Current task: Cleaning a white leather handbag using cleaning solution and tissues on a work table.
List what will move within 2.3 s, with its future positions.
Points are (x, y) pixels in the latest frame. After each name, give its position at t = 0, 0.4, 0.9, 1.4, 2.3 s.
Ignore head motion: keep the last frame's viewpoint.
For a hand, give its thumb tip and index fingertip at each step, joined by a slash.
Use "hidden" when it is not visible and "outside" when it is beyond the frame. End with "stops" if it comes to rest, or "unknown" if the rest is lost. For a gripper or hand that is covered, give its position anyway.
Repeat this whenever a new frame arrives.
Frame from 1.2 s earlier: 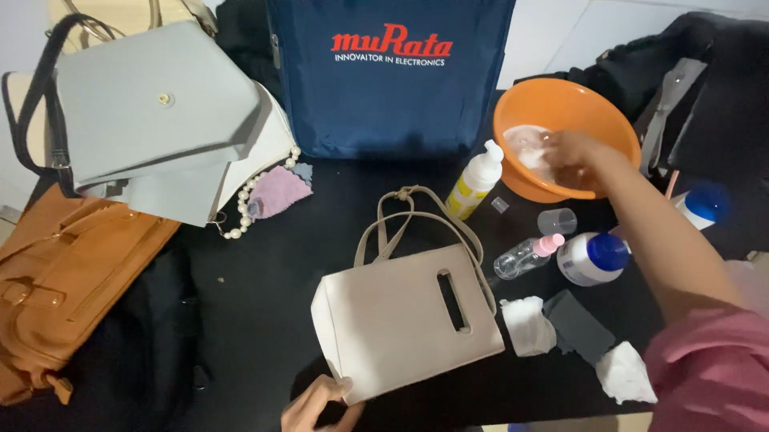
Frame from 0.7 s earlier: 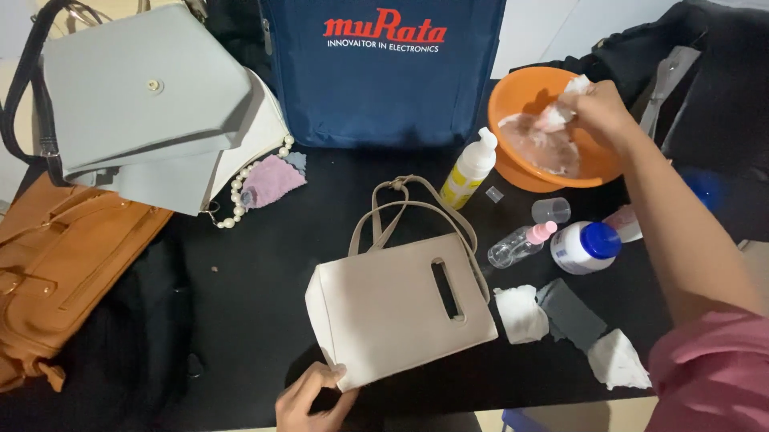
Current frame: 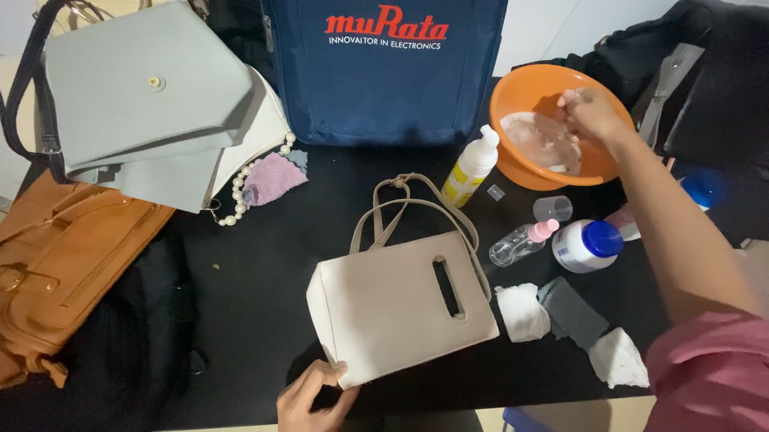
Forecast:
wet white tissue: (570, 106) (576, 97) (549, 108) (543, 116) (537, 160)
right hand: (566, 87)/(563, 110) (571, 74)/(578, 115) (538, 96)/(550, 128) (559, 120)/(557, 124) (526, 161)/(532, 167)

